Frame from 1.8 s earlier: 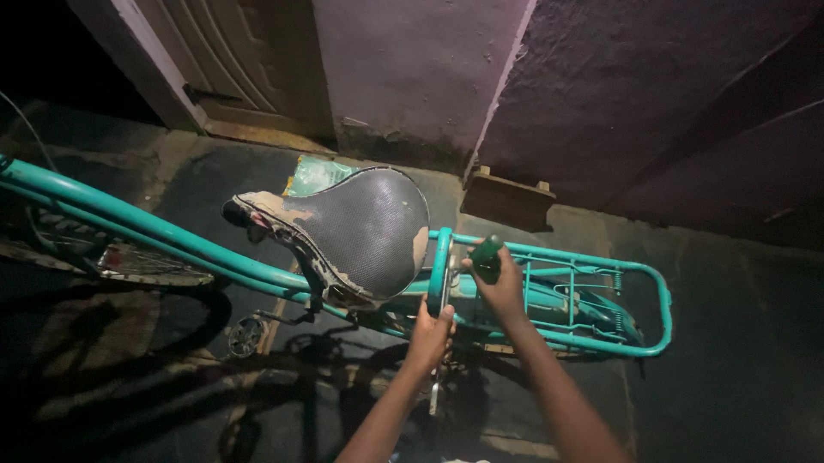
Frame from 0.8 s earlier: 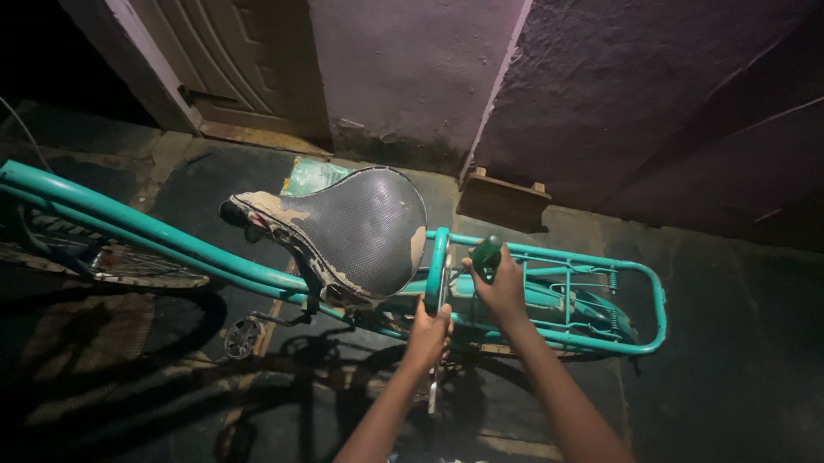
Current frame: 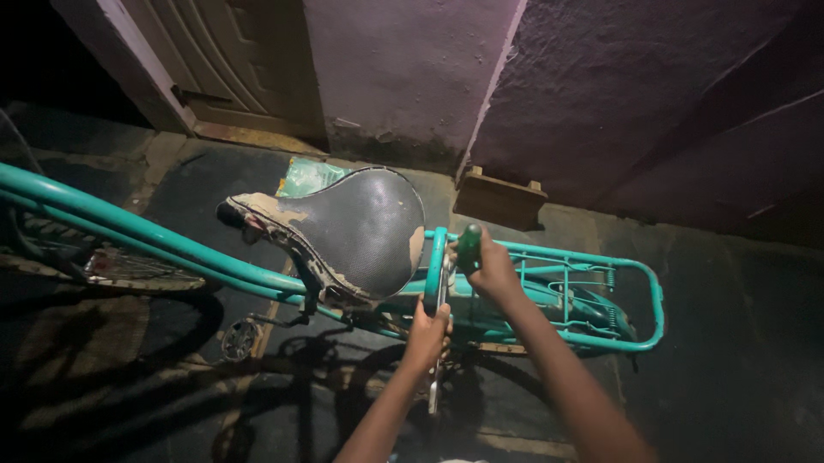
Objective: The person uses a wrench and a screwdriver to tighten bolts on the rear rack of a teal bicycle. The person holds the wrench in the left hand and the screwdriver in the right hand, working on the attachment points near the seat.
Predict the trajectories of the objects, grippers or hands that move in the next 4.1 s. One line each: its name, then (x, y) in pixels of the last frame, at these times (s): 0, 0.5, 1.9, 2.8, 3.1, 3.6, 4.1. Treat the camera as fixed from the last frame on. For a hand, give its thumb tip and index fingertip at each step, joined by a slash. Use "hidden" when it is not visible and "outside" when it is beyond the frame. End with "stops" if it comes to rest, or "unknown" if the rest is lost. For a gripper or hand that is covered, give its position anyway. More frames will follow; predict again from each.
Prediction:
green-handled screwdriver: (469, 250) (460, 247) (479, 253) (485, 260) (486, 262) (480, 265) (461, 260)
right hand: (450, 255)/(461, 236) (456, 260)/(463, 233) (465, 262)/(473, 245) (466, 264)/(481, 247) (464, 264)/(483, 247) (463, 272)/(480, 250) (452, 268)/(454, 251)

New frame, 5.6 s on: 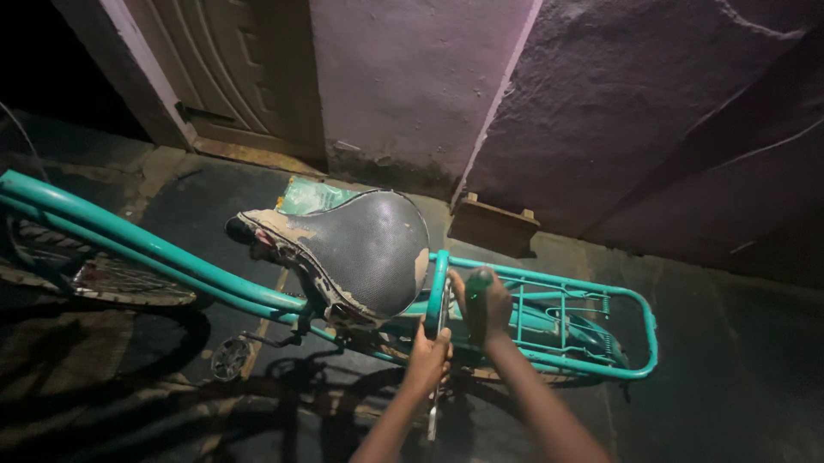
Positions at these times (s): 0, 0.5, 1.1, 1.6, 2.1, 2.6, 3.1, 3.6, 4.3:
green-handled screwdriver: (475, 286) (489, 286) (475, 294) (466, 278) (468, 298) (506, 303) (503, 319) (502, 324) (503, 326)
right hand: (450, 276)/(471, 279) (460, 282)/(467, 280) (459, 303)/(468, 289) (456, 290)/(459, 277) (447, 290)/(469, 285) (485, 304)/(494, 293) (486, 311)/(492, 301) (485, 322)/(488, 309) (484, 325)/(490, 317)

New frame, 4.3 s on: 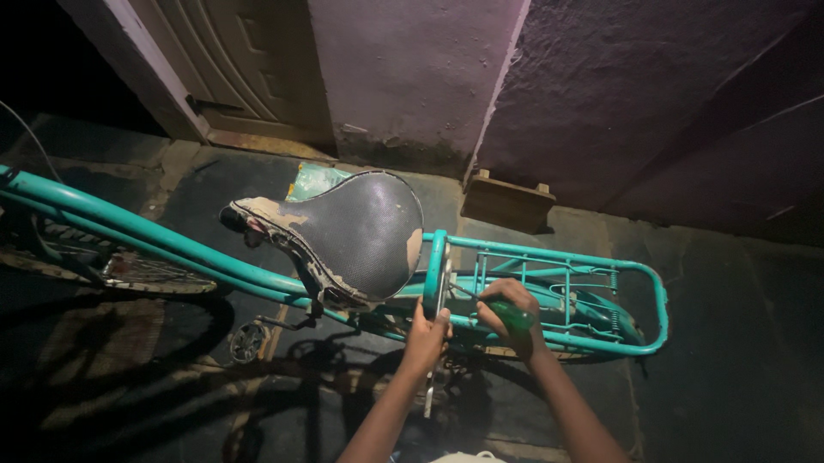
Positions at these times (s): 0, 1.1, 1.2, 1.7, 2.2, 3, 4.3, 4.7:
green-handled screwdriver: (498, 307) (494, 307) (495, 307) (493, 309) (523, 301) (510, 397) (412, 356) (474, 382)
steel open-ended wrench: (435, 342) (440, 341) (438, 342) (442, 345) (441, 340) (476, 361) (326, 220) (308, 228)
steel open-ended wrench: hidden hidden hidden hidden hidden (475, 380) (418, 390) (434, 373)
left hand: (446, 311)/(431, 294) (447, 312)/(428, 295) (448, 312)/(432, 293) (447, 317)/(422, 295) (441, 358)/(442, 346) (482, 364)/(492, 359) (340, 233)/(353, 232) (315, 223)/(331, 225)
right hand: (478, 307)/(485, 298) (478, 306)/(489, 299) (479, 304)/(489, 297) (478, 311)/(489, 300) (501, 294)/(509, 285) (488, 417)/(490, 366) (418, 386)/(402, 366) (445, 397)/(439, 377)

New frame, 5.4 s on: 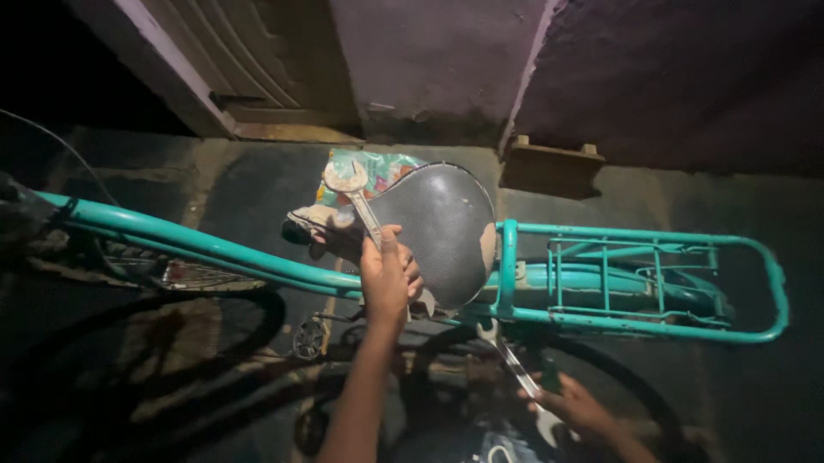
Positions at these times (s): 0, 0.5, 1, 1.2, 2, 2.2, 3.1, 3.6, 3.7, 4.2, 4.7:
green-handled screwdriver: (548, 376) (502, 348) (496, 352) (489, 350) (499, 352) (515, 407) (551, 354) (648, 307) (625, 297) (590, 302) (595, 306)
steel open-ended wrench: (375, 231) (372, 238) (372, 242) (374, 242) (372, 240) (381, 240) (489, 303) (419, 224) (412, 210) stops
steel open-ended wrench: (520, 374) (491, 359) (462, 360) (462, 359) (486, 361) (492, 383) (495, 329) (434, 242) stops
left hand: (385, 232)/(398, 231) (383, 237)/(392, 233) (382, 237)/(391, 234) (384, 236)/(394, 234) (381, 234)/(392, 247) (395, 242)/(400, 260) (517, 296)/(517, 312) (432, 206)/(438, 229) (427, 195)/(435, 226) (435, 195)/(434, 215) (436, 196)/(437, 215)
right hand: (538, 393)/(531, 379) (489, 357)/(484, 338) (482, 348)/(465, 351) (473, 346)/(459, 350) (484, 361)/(486, 354) (503, 418)/(509, 406) (551, 350)/(542, 337) (694, 283)/(637, 287) (635, 288)/(610, 286) (577, 299)/(585, 291) (579, 301)/(587, 296)

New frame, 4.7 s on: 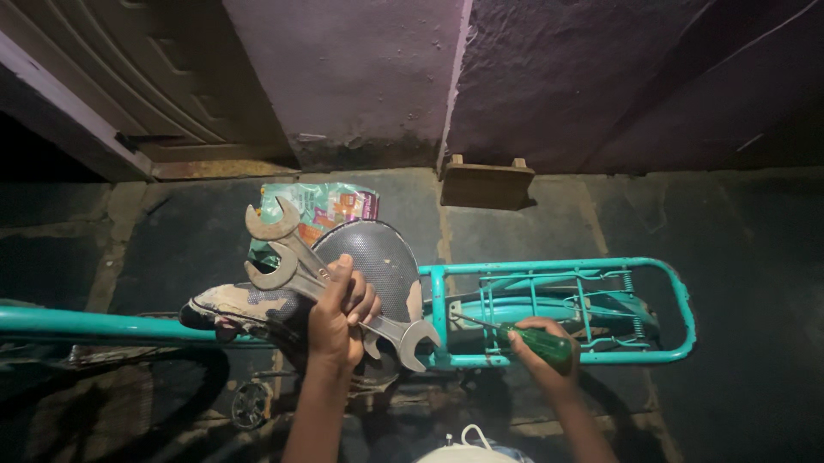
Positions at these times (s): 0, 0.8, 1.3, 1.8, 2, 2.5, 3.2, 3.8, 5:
green-handled screwdriver: (528, 340) (500, 322) (519, 323) (509, 329) (524, 328) (529, 339) (518, 325) (519, 306) (530, 321)
left hand: (344, 258)/(347, 278) (335, 256)/(337, 287) (344, 253)/(345, 272) (339, 256)/(342, 285) (336, 253)/(340, 287) (333, 249)/(337, 289) (335, 253)/(337, 297) (331, 252)/(332, 296) (330, 249)/(332, 285)
right hand: (512, 337)/(519, 329) (477, 323)/(498, 315) (499, 325)/(502, 317) (488, 329)/(492, 315) (501, 328)/(504, 306) (508, 333)/(510, 320) (499, 324)/(501, 315) (495, 304)/(502, 305) (513, 311)/(515, 306)

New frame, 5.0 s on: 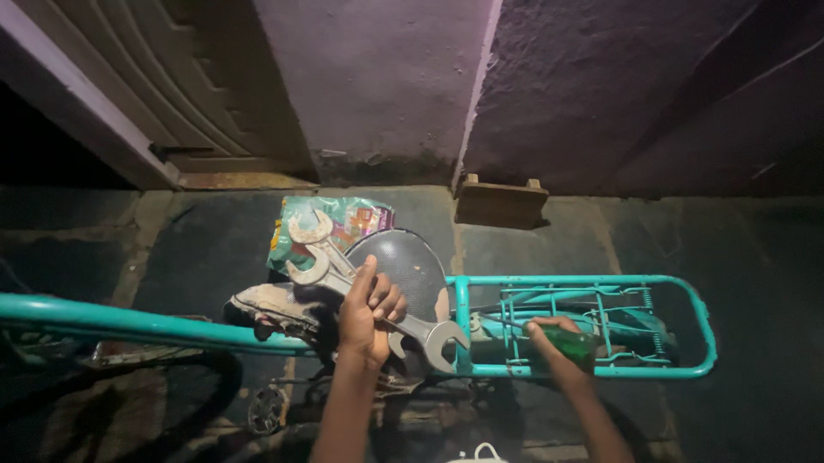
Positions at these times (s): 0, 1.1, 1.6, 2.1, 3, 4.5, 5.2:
green-handled screwdriver: (551, 338) (546, 343) (505, 332) (509, 343) (540, 356) (521, 363) (513, 368)
right hand: (534, 328)/(536, 323) (523, 339)/(525, 333) (489, 336)/(490, 323) (494, 357)/(490, 331) (515, 336)/(523, 328) (501, 364)/(508, 346) (494, 364)/(503, 351)

